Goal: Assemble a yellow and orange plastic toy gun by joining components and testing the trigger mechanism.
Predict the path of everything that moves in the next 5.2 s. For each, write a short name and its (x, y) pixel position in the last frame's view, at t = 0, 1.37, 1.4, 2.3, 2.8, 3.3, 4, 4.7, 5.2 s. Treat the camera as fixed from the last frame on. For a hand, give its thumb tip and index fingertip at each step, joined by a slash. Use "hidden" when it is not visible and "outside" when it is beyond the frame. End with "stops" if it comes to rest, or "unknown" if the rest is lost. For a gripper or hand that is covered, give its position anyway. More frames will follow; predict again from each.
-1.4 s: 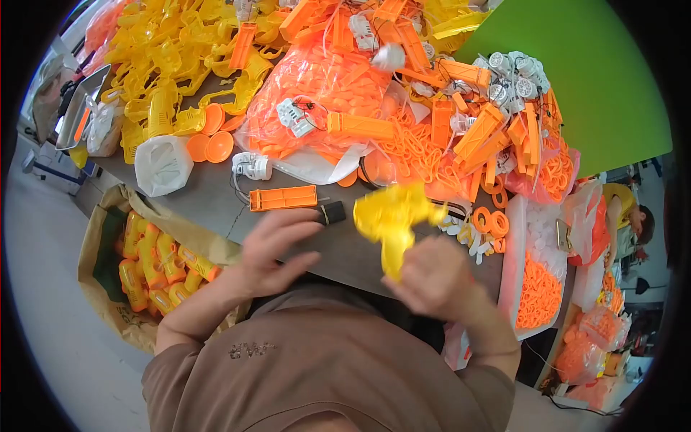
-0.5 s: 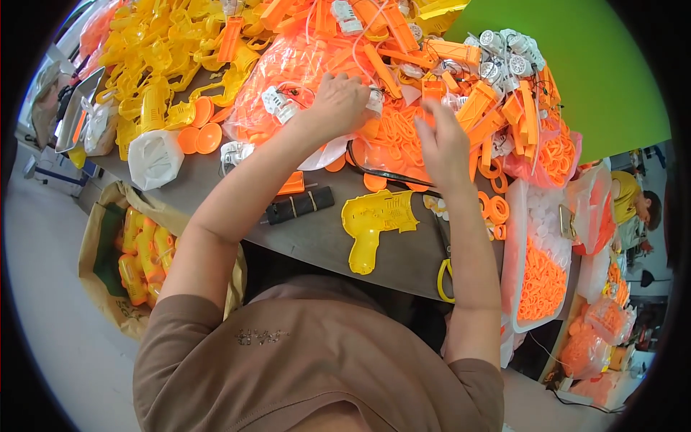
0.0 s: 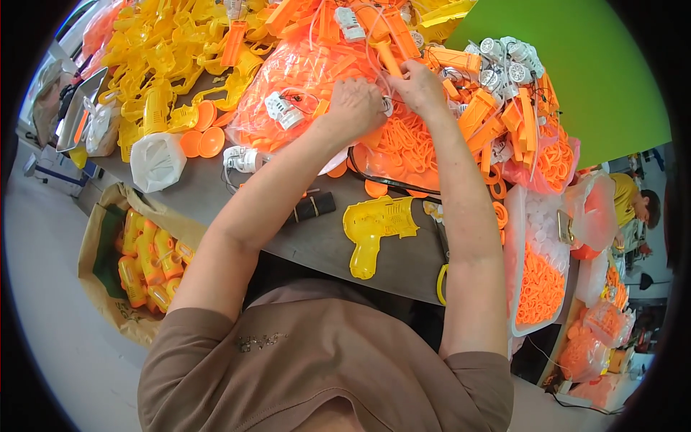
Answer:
yellow toy gun half-shell: (375, 225) (375, 225) (375, 225) (375, 225) (375, 225) (375, 225) (375, 225) (367, 243) (370, 241)
white motor unit with tube: (384, 106) (349, 113) (349, 114) (360, 118) (374, 134) (392, 175) (390, 200) stops
orange battery holder: (389, 59) (399, 152) stops
left hand: (379, 115)/(370, 98) (357, 100)/(361, 102) (357, 100)/(361, 103) (372, 104)/(370, 102) (379, 122)/(386, 119) (405, 176)/(407, 164) (402, 210)/(398, 191) (402, 210)/(399, 184) (401, 210)/(401, 184)
right hand: (386, 81)/(401, 74) (418, 127)/(415, 126) (414, 133)/(416, 128) (365, 213)/(370, 194) (396, 159)/(380, 166) (390, 207)/(390, 210) (396, 222)/(401, 230) (396, 220)/(402, 225) (392, 220)/(399, 224)

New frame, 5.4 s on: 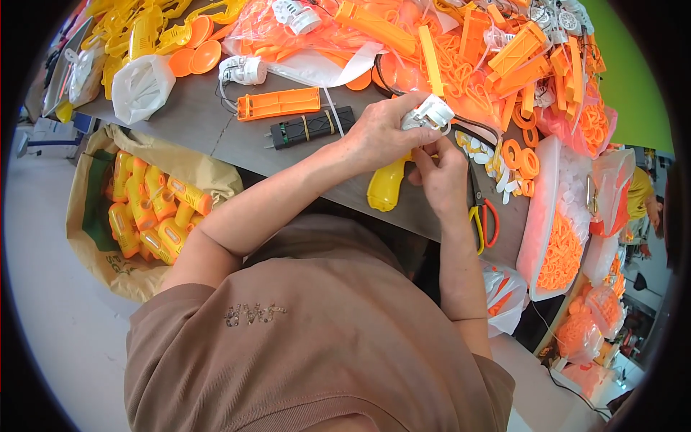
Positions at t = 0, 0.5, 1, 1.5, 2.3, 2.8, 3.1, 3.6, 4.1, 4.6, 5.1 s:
yellow toy gun half-shell: (392, 170) (384, 172) (376, 175) (404, 144) stops
white motor unit with tube: (429, 116) (433, 116) (435, 134) (445, 139) (450, 146) (446, 145) (442, 143) (440, 144) (438, 146) stops
orange battery holder: (431, 60) (431, 60) (431, 60) (431, 60) (450, 53) (385, 137) (383, 129) (389, 133) (392, 129) (399, 129) (401, 127)
left hand: (436, 133)/(433, 108) (433, 133)/(432, 106) (430, 147)/(433, 117) (404, 165)/(411, 120) (436, 107)/(452, 104) (381, 146)/(397, 111) (380, 139)/(406, 92) (385, 138)/(395, 123) (389, 134)/(386, 114) (400, 133)/(395, 110) (400, 137)/(400, 102)
right hand: (422, 146)/(425, 143) (416, 168)/(430, 151) (411, 179)/(416, 156) (461, 139)/(462, 122) (477, 154)/(468, 132) (476, 154)/(466, 134) (457, 149)/(459, 135) unknown

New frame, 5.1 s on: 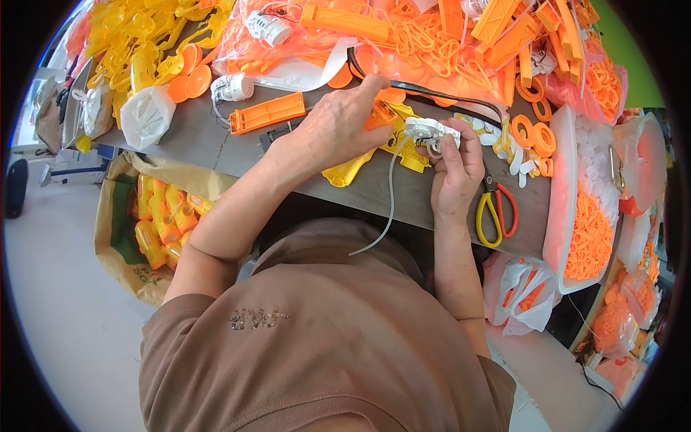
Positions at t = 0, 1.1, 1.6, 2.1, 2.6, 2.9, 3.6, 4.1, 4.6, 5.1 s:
white motor unit with tube: (431, 134) (429, 132) (423, 127) (416, 129) (418, 128) (421, 124) (420, 117) (415, 115) stops
orange battery holder: (378, 116) (379, 120) (380, 136) (347, 132) stops
left hand: (387, 128)/(382, 92) (373, 124)/(377, 100) (396, 140)/(398, 115) (399, 142)/(397, 117) (398, 147)/(403, 123) (398, 159)/(418, 122) (403, 153)/(412, 108) (397, 166)/(412, 119) (387, 165)/(404, 120) (393, 170)/(400, 122)
right hand: (450, 137)/(451, 120) (447, 137)/(448, 121) (440, 125)/(439, 119) (418, 120)/(418, 110) (420, 116)/(417, 108) (427, 113)/(424, 107) (421, 110)/(426, 102) (419, 109)/(420, 104) (424, 111)/(424, 106) (418, 112)/(423, 105)

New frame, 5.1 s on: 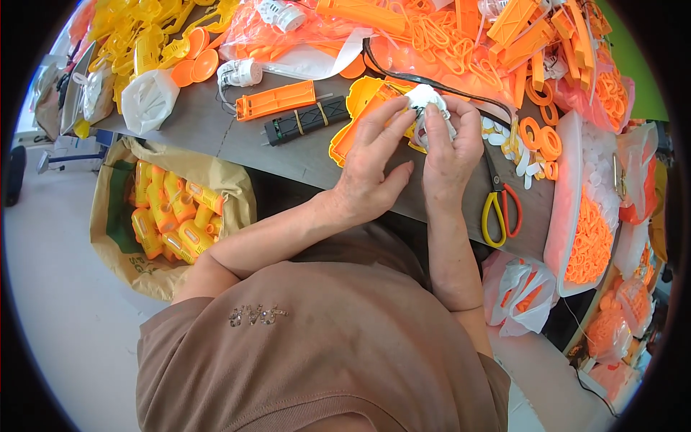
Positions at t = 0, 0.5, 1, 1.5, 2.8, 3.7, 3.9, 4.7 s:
yellow toy gun half-shell: (367, 106) (367, 106) (367, 106) (367, 106) (423, 149) (407, 102) (407, 101) (425, 130)
white motor unit with tube: (429, 111) (429, 111) (428, 112) (423, 118) (422, 125) (422, 74) (421, 71) (449, 113)
orange battery holder: (360, 120) (360, 120) (360, 120) (360, 120) (391, 120) (374, 128) (373, 128) (369, 153)
left hand: (403, 165)/(414, 116) (401, 145)/(412, 120) (393, 127)/(410, 120) (404, 121)/(421, 93) (399, 126)/(425, 99) (396, 94)/(419, 59) (398, 94)/(418, 55) (422, 119)/(446, 97)
right hand: (433, 107)/(437, 101) (431, 108)/(440, 103) (425, 110)/(434, 103) (429, 107)/(428, 101) (414, 164)/(447, 114) (424, 114)/(448, 57) (421, 110)/(450, 57) (431, 147)/(464, 94)

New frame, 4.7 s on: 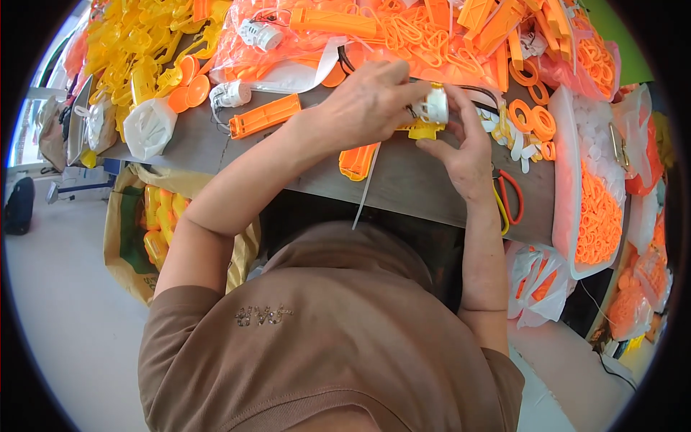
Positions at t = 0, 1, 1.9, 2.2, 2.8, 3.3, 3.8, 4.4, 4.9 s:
yellow toy gun half-shell: (410, 126) (371, 117) stops
orange battery holder: (357, 156) (369, 137) stops
scissors with yellow and red handles: (502, 188) (502, 188) (427, 262) (403, 262) (405, 260) (454, 246) (497, 188) (508, 193) (508, 193)
short clear tube piece: hidden hidden (384, 237) (382, 236) (383, 236) (322, 231) (218, 163) hidden hidden
left hand: (404, 116)/(425, 91) (373, 215)/(376, 210) (387, 221)/(400, 216) (386, 222)/(402, 216) (387, 221)/(403, 215) (318, 245)/(319, 237) (210, 172)/(209, 170) (156, 111)/(154, 109) (293, 143)/(302, 116)
right hand: (418, 143)/(443, 85) (422, 244)/(422, 229) (429, 275)/(437, 226) (393, 272)/(399, 229) (396, 262)/(396, 235) (442, 248)/(456, 220) (501, 192)/(508, 169) (385, 201)/(402, 186) (417, 176)/(425, 171)

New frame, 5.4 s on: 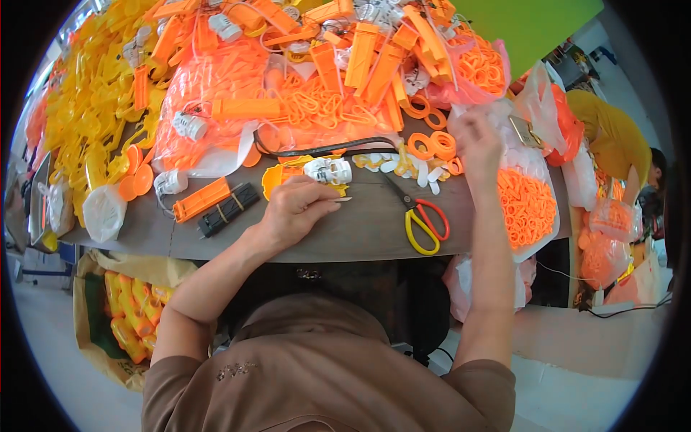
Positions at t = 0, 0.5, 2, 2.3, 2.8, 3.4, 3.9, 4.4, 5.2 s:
translucent plastic cap: hidden hidden (341, 184) (336, 188) (340, 199) (338, 213) (336, 213) (333, 192) (333, 189)
left hand: (335, 208)/(335, 197) (329, 207)/(327, 199) (326, 197)/(324, 196) (325, 197)/(325, 196) (328, 209)/(325, 184) (334, 224)/(336, 206) (334, 227)/(338, 204) (330, 206)/(334, 182) (331, 194)/(339, 180)
right hand: (459, 123)/(456, 123) (494, 143)/(504, 140) (346, 191)/(343, 163) (337, 199)/(337, 168) (339, 209)/(346, 178) (350, 213)/(345, 214) (345, 215)/(341, 212) (386, 178)/(372, 178) (352, 197)/(352, 186)

